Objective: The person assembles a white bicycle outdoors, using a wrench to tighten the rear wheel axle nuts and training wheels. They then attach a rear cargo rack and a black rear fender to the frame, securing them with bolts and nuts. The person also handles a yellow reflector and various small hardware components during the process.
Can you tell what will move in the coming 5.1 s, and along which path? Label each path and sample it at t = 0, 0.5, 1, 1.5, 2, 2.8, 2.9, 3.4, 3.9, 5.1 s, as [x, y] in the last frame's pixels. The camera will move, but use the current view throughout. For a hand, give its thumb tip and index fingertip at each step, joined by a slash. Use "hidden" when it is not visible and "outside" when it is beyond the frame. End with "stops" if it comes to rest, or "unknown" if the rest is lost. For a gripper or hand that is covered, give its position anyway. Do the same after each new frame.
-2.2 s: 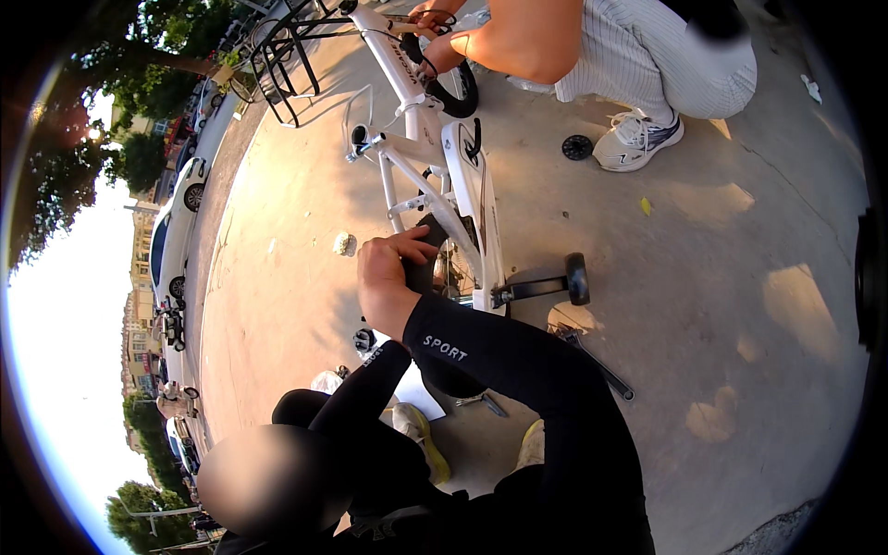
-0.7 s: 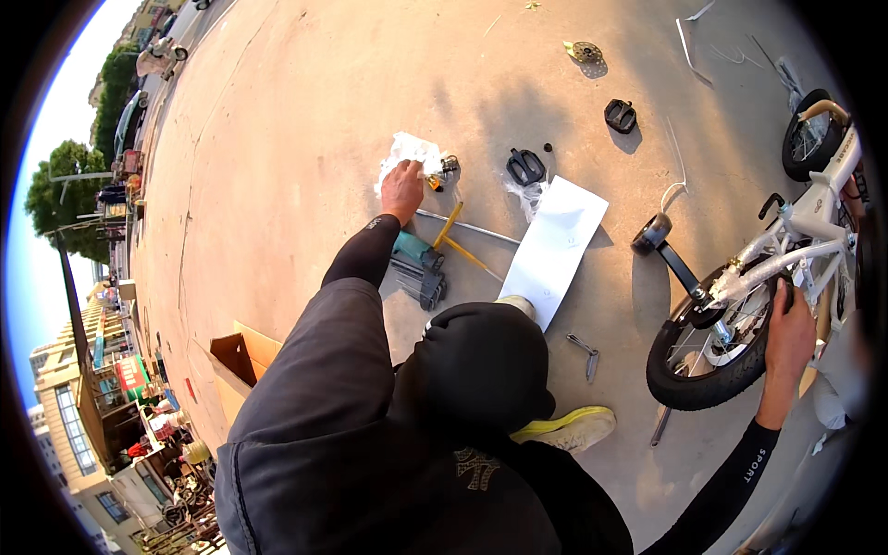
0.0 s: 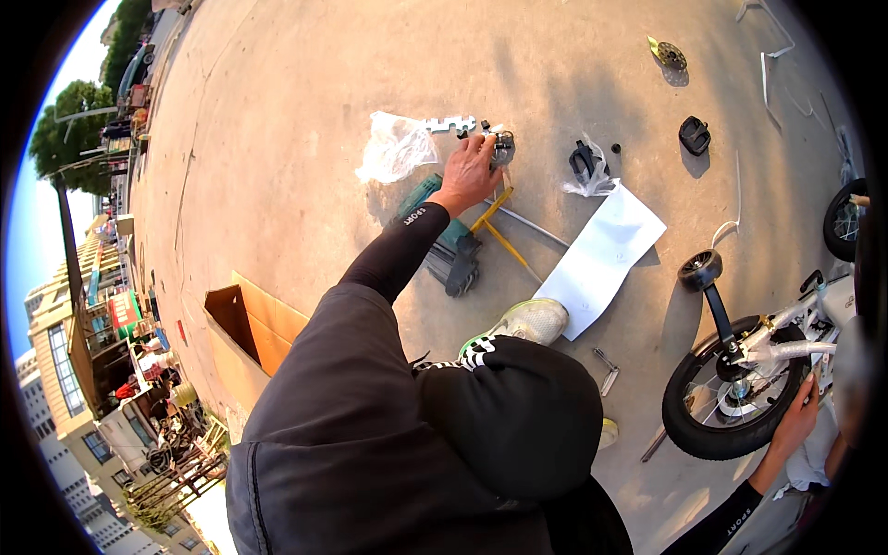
gold quick-release lever with bolt: [490, 163] [490, 163] [479, 160] [507, 208] [711, 316] [787, 501] [786, 500] [779, 501] [776, 502] [782, 487]
left hand: [499, 167]/[493, 137] [502, 213]/[516, 196] [482, 167]/[475, 154] [507, 213]/[497, 215] [683, 306]/[695, 274] [777, 480]/[797, 459] [777, 478]/[797, 457] [776, 472]/[793, 450] [773, 462]/[787, 453] [788, 455]/[785, 427]
right hand: [809, 380]/[814, 378] [810, 384]/[815, 380] [811, 382]/[815, 379] [806, 359]/[814, 360] [762, 390]/[795, 345] [788, 490]/[788, 469] [786, 489]/[785, 470] [780, 479]/[760, 473] [779, 481]/[756, 476] [783, 469]/[787, 448]

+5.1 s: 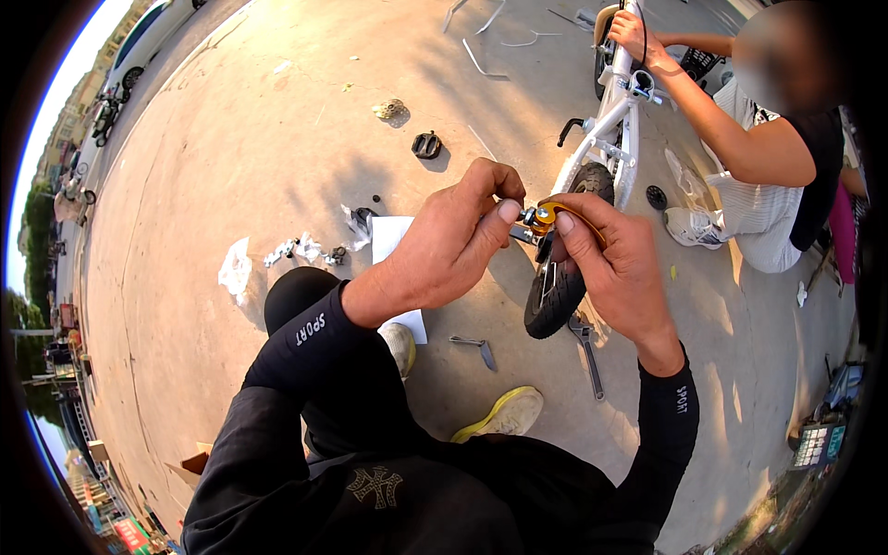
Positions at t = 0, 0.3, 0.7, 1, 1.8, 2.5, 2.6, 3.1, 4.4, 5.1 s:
gold quick-release lever with bolt: [547, 215] [553, 213] [560, 230] [592, 285] hidden hidden hidden hidden [658, 225] [673, 323]
left hand: [513, 201]/[511, 200] [522, 214]/[525, 199] [529, 235]/[538, 215] [555, 292]/[543, 277] [616, 227]/[593, 248] [617, 228]/[600, 230] [619, 229]/[601, 227] [616, 228]/[599, 222] [612, 213]/[599, 205] [328, 249]/[319, 257]
right hand: [563, 216]/[547, 206] [569, 210]/[545, 215] [563, 222]/[543, 222] [591, 289]/[587, 276] [667, 259]/[665, 244] [682, 242]/[674, 230] [683, 238]/[675, 227] [688, 236]/[679, 225] [700, 239]/[691, 229] [681, 329]/[683, 309]

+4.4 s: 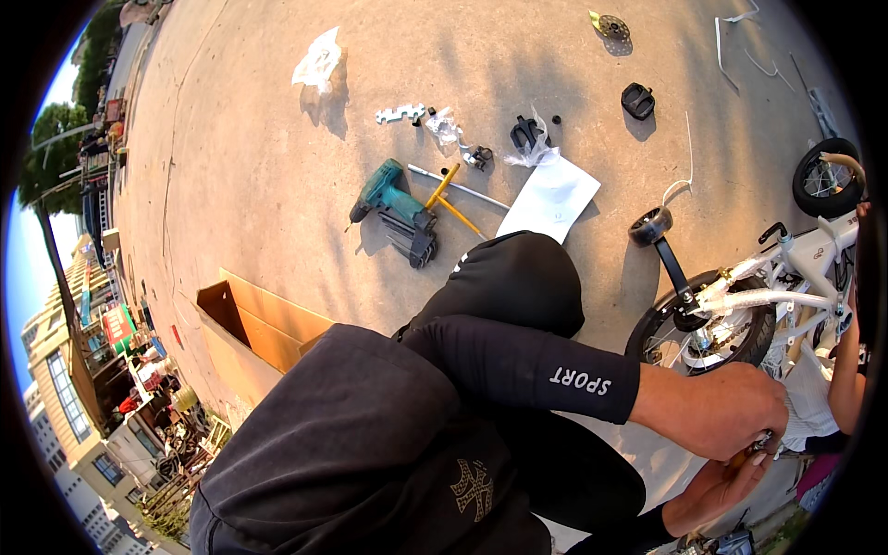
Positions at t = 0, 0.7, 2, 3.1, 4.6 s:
gold quick-release lever with bolt: [760, 443] [710, 502] [666, 515] [678, 468] [679, 444]
bent silver metal wrench: hidden hidden [618, 294] hidden [451, 164]
left hand: [755, 452]/[757, 429] [460, 131]/[444, 134] [605, 244]/[590, 240] [457, 150]/[446, 132] [506, 188]/[508, 177]
right hand: [764, 456]/[768, 432] [709, 514]/[720, 499] [668, 521]/[676, 508] [683, 471]/[687, 461] [682, 447]/[688, 437]

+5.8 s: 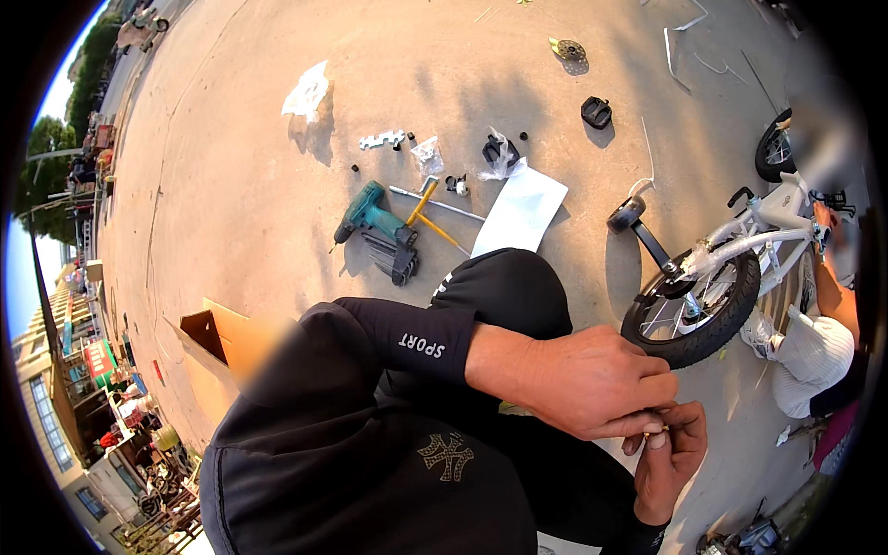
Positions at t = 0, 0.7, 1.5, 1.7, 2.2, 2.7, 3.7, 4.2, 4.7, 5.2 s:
gold quick-release lever with bolt: [655, 432] [647, 425] [637, 416] [642, 413] [685, 405] [704, 400] [718, 364] [725, 371] [729, 371] [763, 336]
small black nut cap: [523, 136] [523, 136] [523, 136] [523, 136] [523, 136] [497, 108] [488, 163] [482, 195] stops
small black nut cap: [355, 168] [355, 168] [355, 168] [355, 168] [355, 168] [355, 168] [355, 168] [359, 164] [363, 161] [550, 214]
left hand: [644, 432]/[639, 399] [633, 426]/[629, 390] [623, 422]/[615, 394] [633, 425]/[620, 390] [515, 132]/[515, 117] [501, 112]/[499, 108] [479, 203]/[478, 195] [391, 145]/[379, 140] [371, 161]/[366, 157] [541, 220]/[553, 216]
right hand: [652, 428]/[662, 418] [644, 423]/[659, 411] [623, 421]/[635, 399] [631, 422]/[644, 392] [709, 407]/[693, 390] [728, 375]/[722, 370] [715, 352]/[719, 347] [723, 353]/[726, 348] [726, 356]/[728, 352] [759, 321]/[759, 321]

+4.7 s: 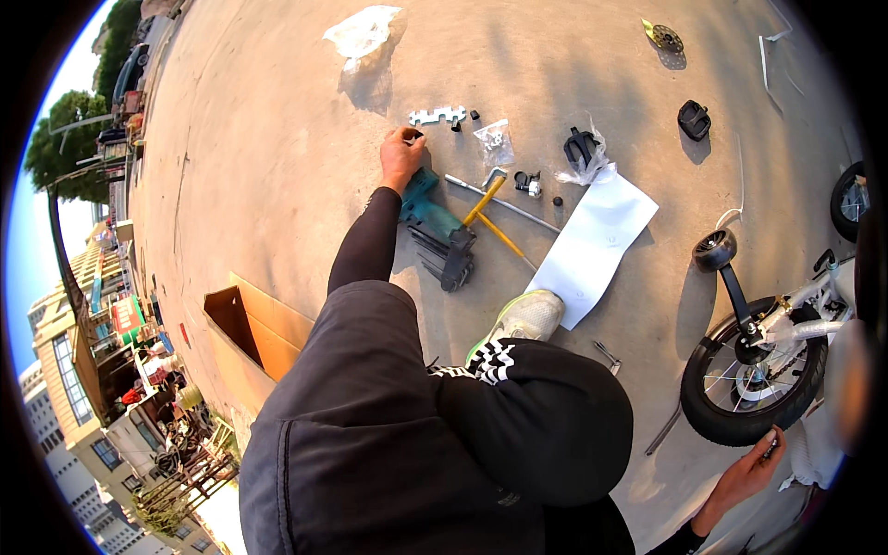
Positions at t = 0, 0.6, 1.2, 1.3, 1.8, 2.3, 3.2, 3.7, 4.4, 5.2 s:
gold quick-release lever with bolt: [770, 448] [809, 424] [798, 414] [796, 417] [795, 420] [795, 418] [790, 416] [788, 417] [777, 424] [785, 428]
small black nut cap: [412, 139] [640, 244] [746, 320] [747, 322] [712, 278] [724, 294] [743, 321] [744, 323] hidden hidden
left hand: [422, 139]/[416, 134] [627, 247]/[640, 243] [737, 315]/[741, 309] [738, 315]/[743, 309] [697, 277]/[702, 265] [540, 176]/[546, 158] [738, 313]/[738, 307] [735, 317]/[740, 307] [758, 295]/[750, 296] [781, 276]/[773, 288]
right hand: [773, 434]/[775, 426] [811, 410]/[810, 406] [799, 396]/[801, 399] [797, 397]/[799, 400] [797, 402]/[803, 398] [796, 401]/[802, 396] [791, 397]/[797, 402] [790, 398]/[796, 401] [782, 403]/[789, 406] [788, 409]/[794, 404]

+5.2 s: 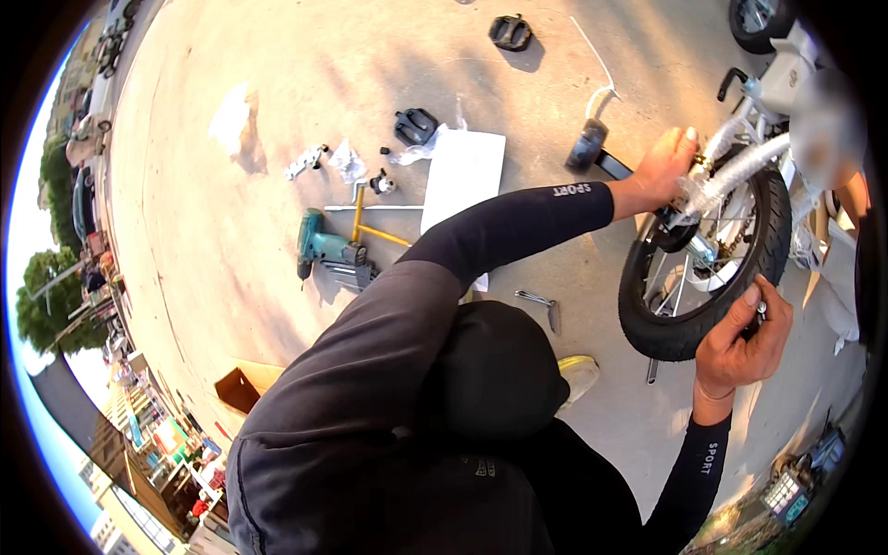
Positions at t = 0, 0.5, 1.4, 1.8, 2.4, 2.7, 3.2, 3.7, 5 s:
gold quick-release lever with bolt: [760, 309] [764, 293] [590, 324] hidden hidden hidden hidden hidden hidden
left hand: [686, 131]/[690, 150] [363, 183]/[358, 177] [569, 310]/[598, 300] [668, 389]/[701, 392] [723, 268]/[720, 189] [722, 273]/[726, 202] [718, 287]/[728, 213] [714, 288]/[720, 209] [705, 305]/[712, 212]
right hand: [753, 283]/[760, 274] [759, 273]/[768, 261] [620, 368]/[608, 308] [687, 386]/[678, 358] [701, 247]/[701, 236] [696, 247]/[697, 235] [697, 253]/[696, 244] [704, 261]/[699, 251] [696, 267]/[695, 252]

